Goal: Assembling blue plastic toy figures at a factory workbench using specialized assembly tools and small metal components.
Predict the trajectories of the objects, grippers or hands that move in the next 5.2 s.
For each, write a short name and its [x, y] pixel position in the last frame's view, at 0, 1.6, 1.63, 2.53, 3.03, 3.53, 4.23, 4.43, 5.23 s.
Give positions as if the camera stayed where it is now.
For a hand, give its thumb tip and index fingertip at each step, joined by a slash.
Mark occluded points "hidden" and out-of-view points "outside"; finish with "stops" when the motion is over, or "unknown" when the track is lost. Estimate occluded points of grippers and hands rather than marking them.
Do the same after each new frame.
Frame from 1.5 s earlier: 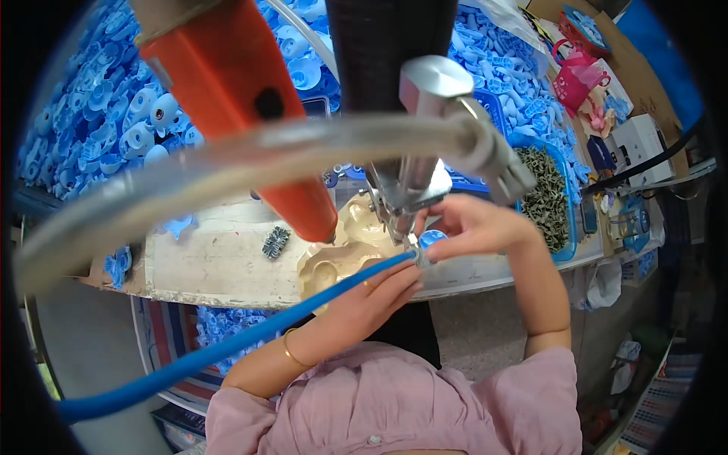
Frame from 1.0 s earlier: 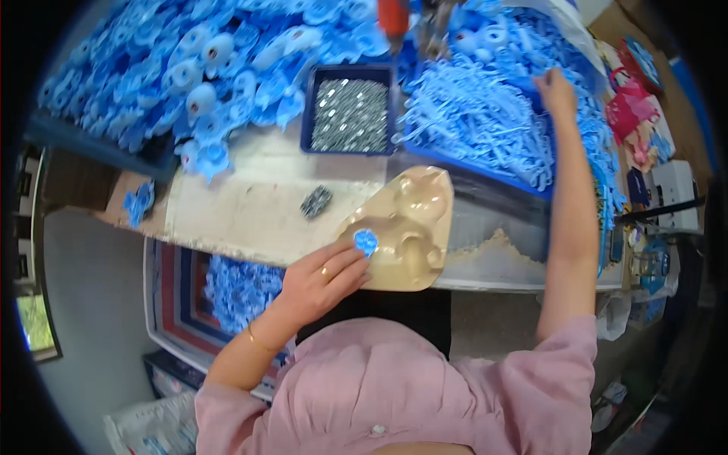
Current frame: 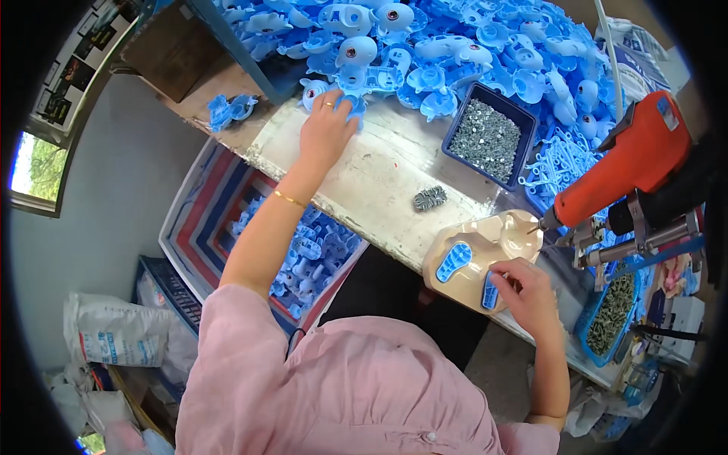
blue toy body shell: [350, 100] [493, 250] [493, 250] [498, 256] stops
blue plastic link rod: hidden hidden hidden [586, 224] [544, 279] [536, 285] [519, 289] [517, 296] [495, 263]
small metal spring: hidden hidden hidden hidden hidden [619, 308] [525, 287] [520, 300] [503, 273]
left hand: [356, 120]/[349, 104] [445, 280]/[471, 222] [445, 280]/[471, 222] [455, 272]/[480, 243] [508, 268]/[510, 270] [502, 272]/[503, 273] [505, 290]/[502, 272] [502, 297]/[501, 277] [469, 263]/[484, 231]
right hand: [495, 279]/[497, 269] [480, 290]/[470, 267] [480, 289]/[468, 266] [583, 228]/[586, 228] [583, 285]/[581, 281] [618, 302]/[616, 304] [523, 287]/[517, 281] [520, 296]/[515, 291] [505, 270]/[514, 253]

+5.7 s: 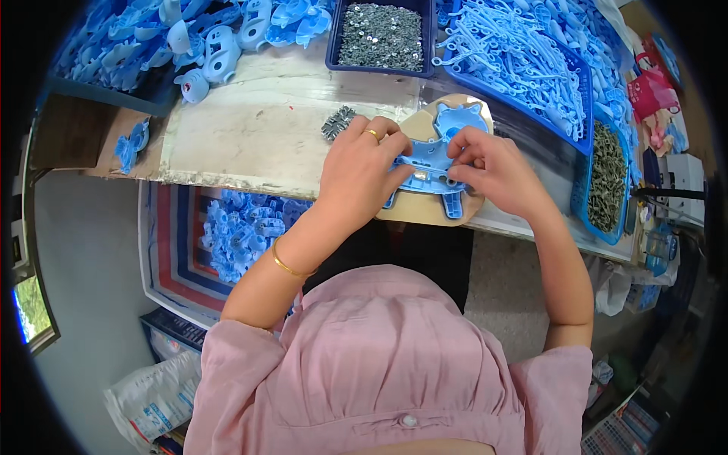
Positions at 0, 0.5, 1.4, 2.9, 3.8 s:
orange electric screwdriver: outside outside outside [587, 69] [504, 45]
left hand: [407, 169]/[404, 154] [405, 170]/[400, 158] [389, 54]/[381, 50] [430, 173]/[428, 162] [420, 187]/[404, 125]
right hand: [453, 173]/[455, 159] [433, 140]/[438, 95] outside [486, 73]/[479, 37] [404, 83]/[405, 53]

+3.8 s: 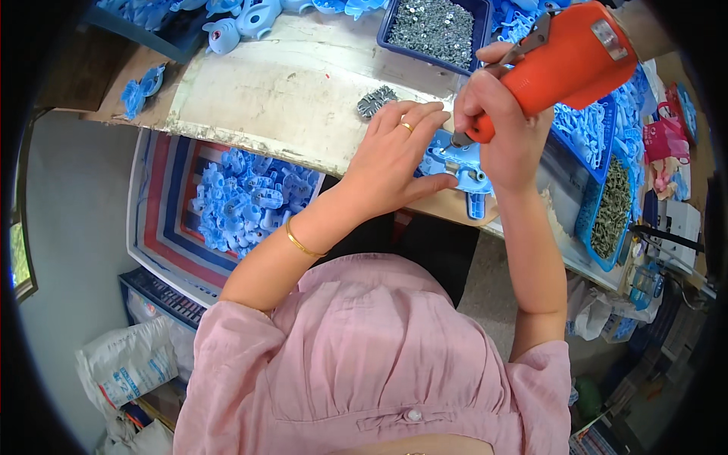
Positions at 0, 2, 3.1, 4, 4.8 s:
black auto-feed screwdriver: hidden [641, 104] outside stops
blue toy front leg: [475, 205] [475, 205] [409, 240] hidden hidden
blue toy body shell: [460, 165] [460, 165] [439, 162] hidden hidden
blue toy hind leg: hidden hidden hidden [578, 122] [454, 149]
left hand: [447, 182]/[446, 118] [460, 194]/[467, 172] [384, 214]/[388, 194] [515, 183]/[552, 149] [415, 201]/[439, 178]

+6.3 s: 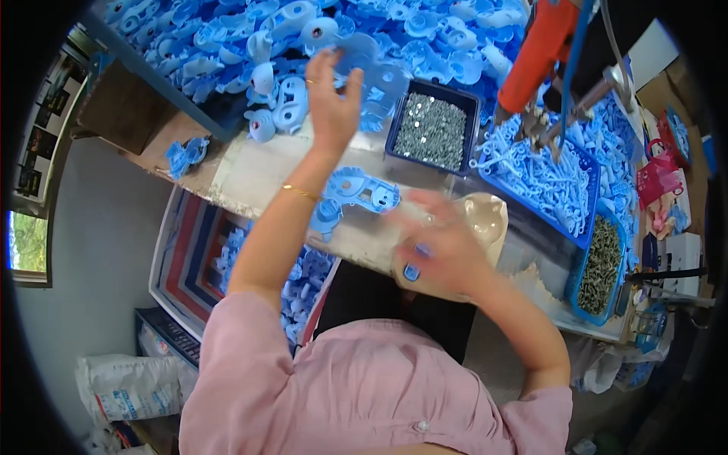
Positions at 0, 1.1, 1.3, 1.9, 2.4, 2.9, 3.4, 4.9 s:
blue toy body shell: [350, 193] [344, 179] [335, 141] [324, 145] stops
blue toy body shell: [371, 80] [487, 250] [466, 242] [461, 246] stops
blue plastic link rod: hidden hidden hidden hidden hidden hidden [540, 169] [453, 243]
left hand: [357, 70]/[339, 51] [347, 211]/[335, 149] [342, 169]/[329, 124] [418, 275]/[427, 219] [414, 271]/[428, 220] [415, 272]/[431, 224] [442, 271]/[461, 236] [473, 241]/[472, 243]
right hand: [404, 252]/[394, 224] [478, 284]/[470, 265] [458, 280]/[449, 258] [443, 284]/[434, 263] [455, 279]/[440, 257] [490, 237]/[487, 224] [545, 167]/[553, 169] [610, 256]/[608, 256]

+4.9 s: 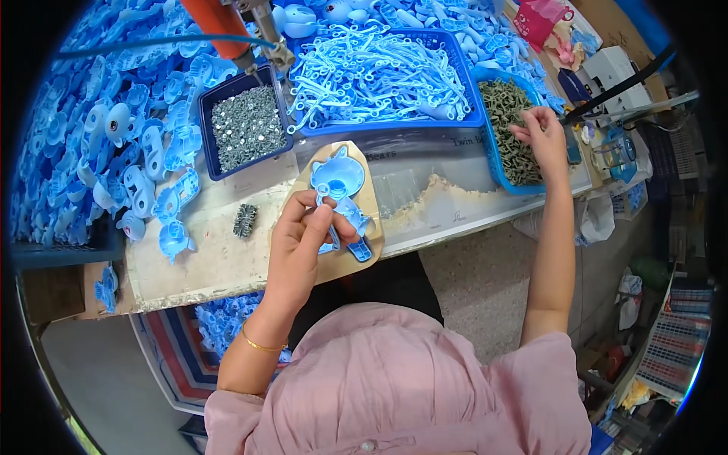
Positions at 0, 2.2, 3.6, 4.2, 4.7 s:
orange electric screwdriver: [218, 25] hidden [272, 4] [284, 27] [316, 45]
blue plastic link rod: [326, 213] [327, 220] [317, 228] stops
small metal spring: [523, 118] [347, 215] [346, 223] stops
left hand: [325, 207]/[332, 206] [314, 234]/[299, 211] [272, 141]/[258, 135] [272, 142]/[264, 139] [323, 197]/[314, 188]
right hand: [525, 111]/[523, 113] [353, 209]/[353, 197] [221, 9]/outside [216, 91]/[216, 36] [234, 119]/[226, 91]

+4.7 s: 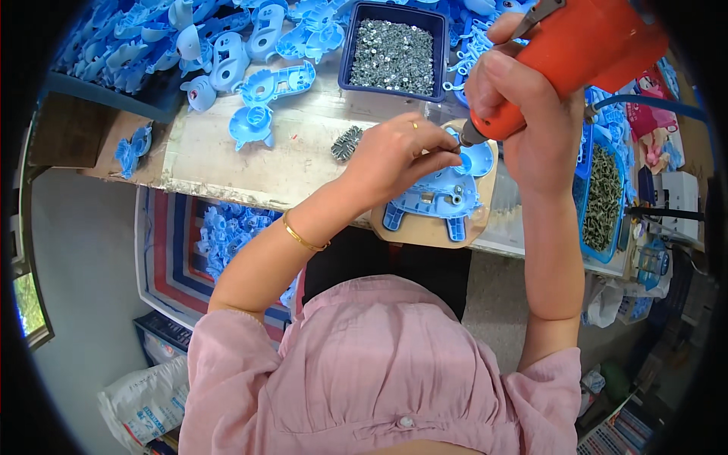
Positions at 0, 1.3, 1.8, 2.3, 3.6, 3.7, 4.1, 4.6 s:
orange electric screwdriver: [569, 57] [500, 93] outside stops
black auto-feed screwdriver: [523, 44] [523, 44] [523, 44] [601, 100] outside stops
blue toy front leg: [456, 229] [456, 229] [456, 229] [456, 229] [313, 312] hidden hidden hidden
blue toy body shell: [444, 188] [444, 188] [444, 188] [444, 188] [323, 239] [256, 264] hidden hidden
blue toy hind leg: hidden hidden hidden hidden hidden hidden [614, 91] [516, 179]
left hand: [455, 165]/[449, 152] [417, 208]/[418, 150] [421, 208]/[415, 153] [441, 225]/[444, 197] [297, 307]/[294, 278] [253, 309]/[241, 273] [370, 258]/[384, 206] [496, 217]/[531, 202]
right hand: [501, 57]/[490, 24] [416, 126]/[423, 116] unknown

